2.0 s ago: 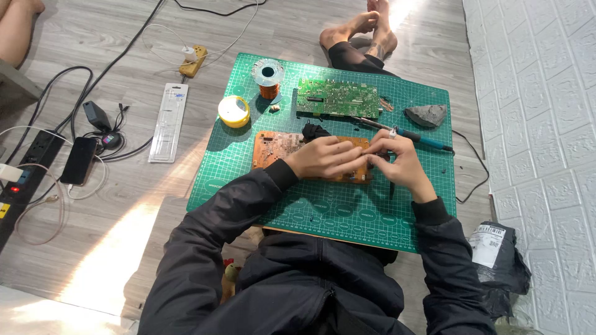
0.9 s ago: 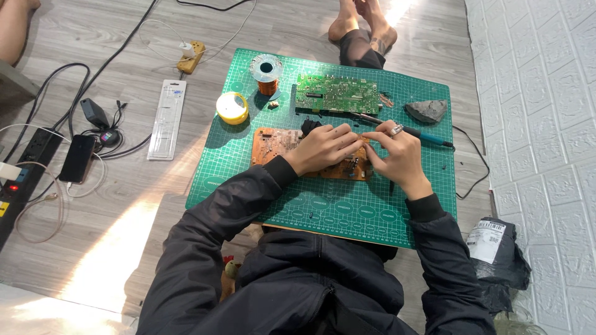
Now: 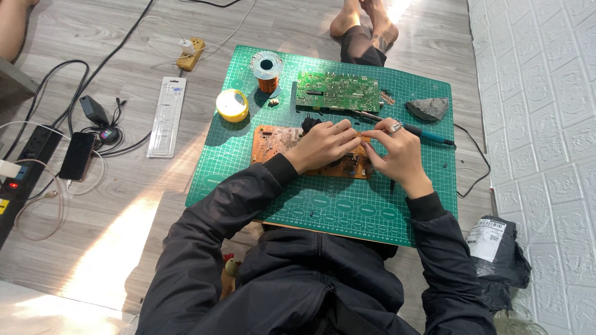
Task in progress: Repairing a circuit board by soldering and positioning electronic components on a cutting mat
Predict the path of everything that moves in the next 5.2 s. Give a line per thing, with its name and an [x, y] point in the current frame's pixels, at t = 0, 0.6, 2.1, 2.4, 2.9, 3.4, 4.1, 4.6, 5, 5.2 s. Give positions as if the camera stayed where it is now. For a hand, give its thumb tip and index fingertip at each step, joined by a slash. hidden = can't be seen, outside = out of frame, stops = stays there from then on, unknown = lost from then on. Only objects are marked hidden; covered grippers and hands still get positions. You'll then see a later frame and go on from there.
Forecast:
left hand: [359, 138]/[352, 140] [359, 140]/[352, 142] [360, 141]/[353, 144] [358, 139]/[352, 142] [358, 137]/[352, 141] [358, 136]/[351, 141] [358, 138]/[352, 142] [359, 139]/[358, 141] [347, 143]/[352, 139] [348, 143]/[351, 143]
right hand: [365, 142]/[365, 136] [363, 144]/[363, 140] [363, 143]/[366, 143] [363, 141]/[365, 142] [362, 142]/[361, 136] [365, 141]/[363, 141] [363, 142]/[363, 142] [363, 141]/[365, 138] [371, 134]/[375, 129] [371, 132]/[374, 129]

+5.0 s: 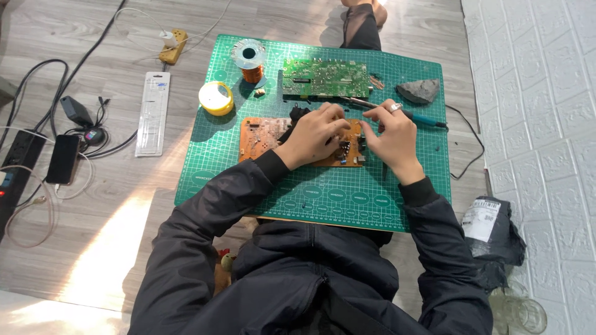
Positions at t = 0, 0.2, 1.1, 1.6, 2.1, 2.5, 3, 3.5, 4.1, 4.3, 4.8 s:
left hand: [338, 133]/[342, 128] [338, 133]/[341, 132] [344, 140]/[342, 139] [345, 139]/[341, 135] [340, 115]/[340, 120] [343, 114]/[341, 122] [345, 117]/[343, 122] [347, 123]/[348, 121] [343, 117]/[344, 118] [339, 118]/[340, 116] [343, 118]/[348, 115]
right hand: [361, 122]/[365, 117] [361, 120]/[364, 117] [361, 122]/[363, 118] [360, 123]/[363, 118] [351, 123]/[353, 118] stops

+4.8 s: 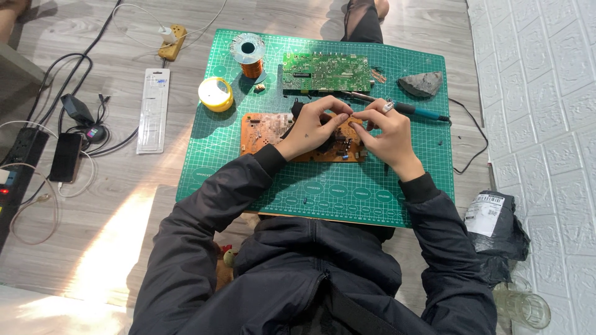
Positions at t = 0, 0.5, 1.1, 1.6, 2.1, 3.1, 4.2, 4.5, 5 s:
tiny electronic component: [350, 115] [349, 118] [350, 123] [349, 129] [348, 138] [348, 145] [351, 114] [348, 115] [348, 119]
left hand: [346, 113]/[351, 110] [347, 116]/[349, 109] [348, 120]/[348, 111] [347, 125]/[347, 117] [348, 134]/[346, 127] [348, 142]/[342, 129] [342, 114]/[348, 113] [340, 112]/[347, 113] [345, 119]/[350, 111]
right hand: [353, 121]/[353, 116] [352, 121]/[351, 116] [350, 124]/[352, 124] [351, 128]/[351, 129] [351, 139]/[352, 137] [350, 150]/[353, 144] [355, 118]/[356, 110] [350, 121]/[352, 114] [351, 119]/[350, 115]

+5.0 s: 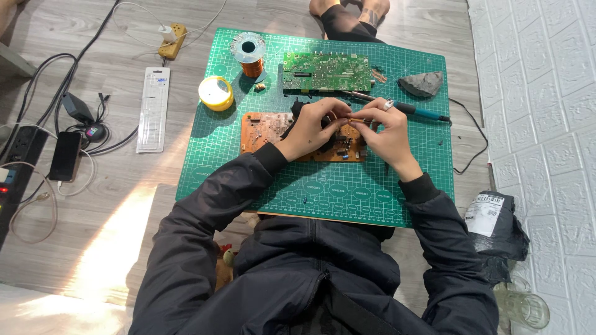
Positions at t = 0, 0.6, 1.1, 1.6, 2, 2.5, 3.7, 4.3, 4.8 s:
left hand: [346, 118]/[351, 111] [348, 122]/[351, 116] [345, 118]/[349, 122] [347, 121]/[348, 123] [348, 124]/[347, 123] [347, 118]/[349, 120] [345, 109]/[350, 113] [344, 126]/[343, 122] [348, 123]/[346, 114]

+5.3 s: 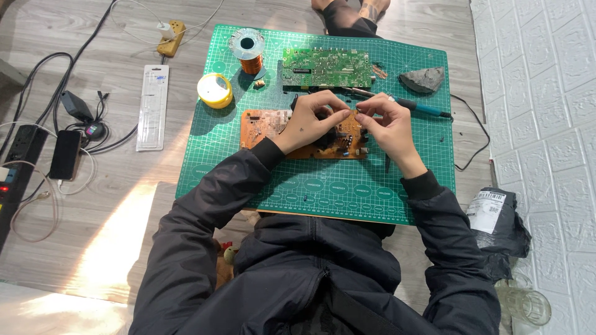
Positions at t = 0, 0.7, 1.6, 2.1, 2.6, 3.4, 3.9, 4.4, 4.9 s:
left hand: [347, 111]/[349, 110] [346, 114]/[351, 108] [345, 110]/[348, 102] [348, 119]/[348, 110] [348, 125]/[347, 120] [351, 114]/[352, 100] [351, 117]/[352, 108] [348, 115]/[349, 107] [348, 113]/[350, 106]
right hand: [357, 114]/[358, 103] [355, 116]/[355, 104] [353, 118]/[351, 108] [357, 123]/[356, 118] [357, 117]/[350, 116] [357, 109]/[357, 112] stops

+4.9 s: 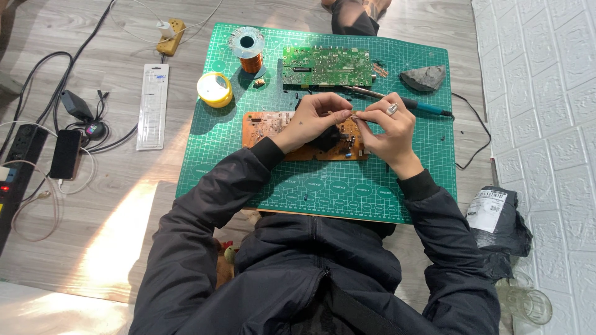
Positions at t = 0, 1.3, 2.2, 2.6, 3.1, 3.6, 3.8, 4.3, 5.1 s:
left hand: [348, 113]/[350, 106] [349, 115]/[350, 106] [350, 115]/[351, 119] [345, 114]/[349, 120] [341, 108]/[347, 112] [329, 89]/[337, 94] [330, 89]/[335, 97] [332, 91]/[337, 97] [333, 94]/[338, 98]
right hand: [357, 112]/[357, 115] [356, 113]/[356, 116] [351, 117]/[354, 118] [350, 119]/[352, 118] [353, 111]/[357, 105] [332, 134]/[314, 134] [332, 131]/[320, 137] [334, 129]/[331, 135] [336, 129]/[333, 137]

